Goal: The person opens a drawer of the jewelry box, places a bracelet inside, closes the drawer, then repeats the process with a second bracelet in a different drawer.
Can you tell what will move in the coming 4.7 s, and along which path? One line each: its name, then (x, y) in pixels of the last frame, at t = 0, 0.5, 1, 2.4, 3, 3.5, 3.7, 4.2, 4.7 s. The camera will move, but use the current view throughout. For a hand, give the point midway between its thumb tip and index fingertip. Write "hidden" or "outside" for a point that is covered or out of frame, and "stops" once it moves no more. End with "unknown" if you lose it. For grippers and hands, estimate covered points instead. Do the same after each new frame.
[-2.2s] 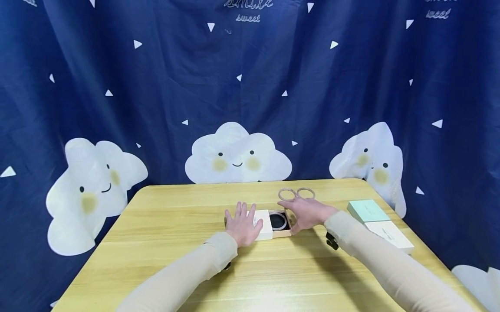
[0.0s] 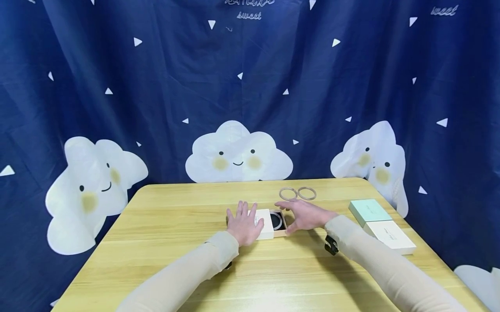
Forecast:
right hand: (278, 220) (276, 220) (274, 220) (269, 219) stops

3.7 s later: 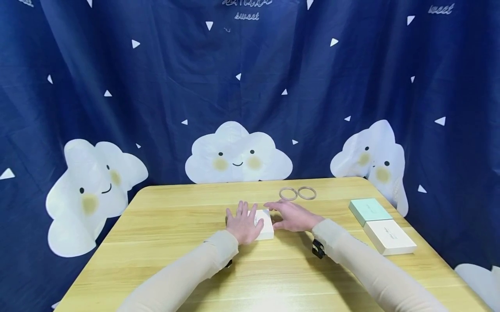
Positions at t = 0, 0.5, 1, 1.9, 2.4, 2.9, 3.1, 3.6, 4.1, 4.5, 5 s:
white jewelry box with sliding drawer: (262, 224) (261, 224) (260, 225) (259, 225) (258, 225) (257, 225) (254, 223) (241, 224) (229, 225) (221, 226) (218, 226)
left hand: (258, 212) (258, 213) (256, 215) (257, 221) (255, 223) (253, 223) (251, 221) (238, 222) (225, 223) (217, 224) (213, 224)
right hand: (267, 217) (268, 218) (269, 217) (264, 221) (262, 222) (261, 222) (258, 221) (244, 221) (232, 223) (224, 225) (220, 226)

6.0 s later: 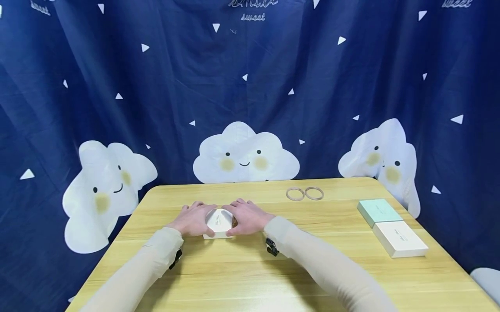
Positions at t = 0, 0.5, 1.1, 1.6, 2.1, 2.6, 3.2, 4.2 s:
left hand: (214, 222) (213, 222) (219, 212) stops
right hand: (221, 222) (221, 222) (223, 222) (234, 223) (252, 225) (269, 227) (290, 228) (337, 230)

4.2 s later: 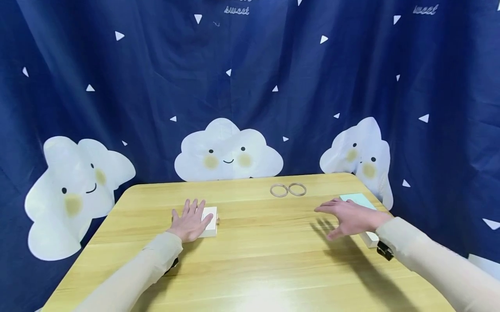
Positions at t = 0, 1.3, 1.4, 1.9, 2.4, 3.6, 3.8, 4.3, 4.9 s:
pale pink jewelry box: (373, 232) (373, 232) (373, 232) (373, 231) (374, 231) (375, 232) (375, 231) (371, 229) (359, 226)
right hand: (320, 225) (365, 235) (367, 235) (368, 233) (365, 231) (365, 231) (366, 231) (362, 229) (349, 225)

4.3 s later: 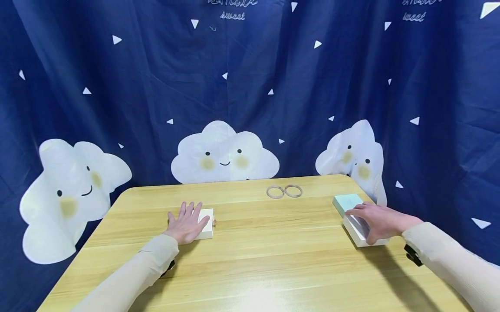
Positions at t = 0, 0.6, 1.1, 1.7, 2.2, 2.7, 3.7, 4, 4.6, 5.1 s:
pale pink jewelry box: (365, 230) (353, 227) (342, 223) (327, 219) (311, 217) (300, 216) (282, 216) (276, 216) (269, 216) (265, 215)
right hand: (357, 230) (344, 226) (333, 222) (317, 218) (301, 217) (290, 216) (272, 215) (265, 216) (259, 216) (254, 215)

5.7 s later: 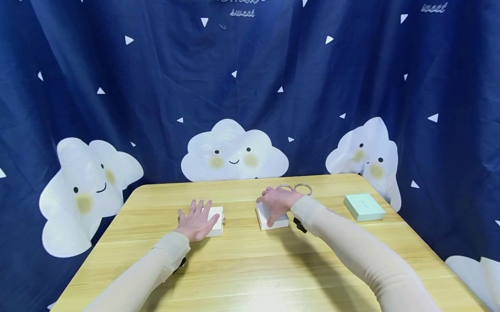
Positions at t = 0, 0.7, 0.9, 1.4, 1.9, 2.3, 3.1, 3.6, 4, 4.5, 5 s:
right hand: (261, 217) (260, 217) (260, 217) (263, 216) (275, 215) (283, 213) (290, 213) (291, 216) stops

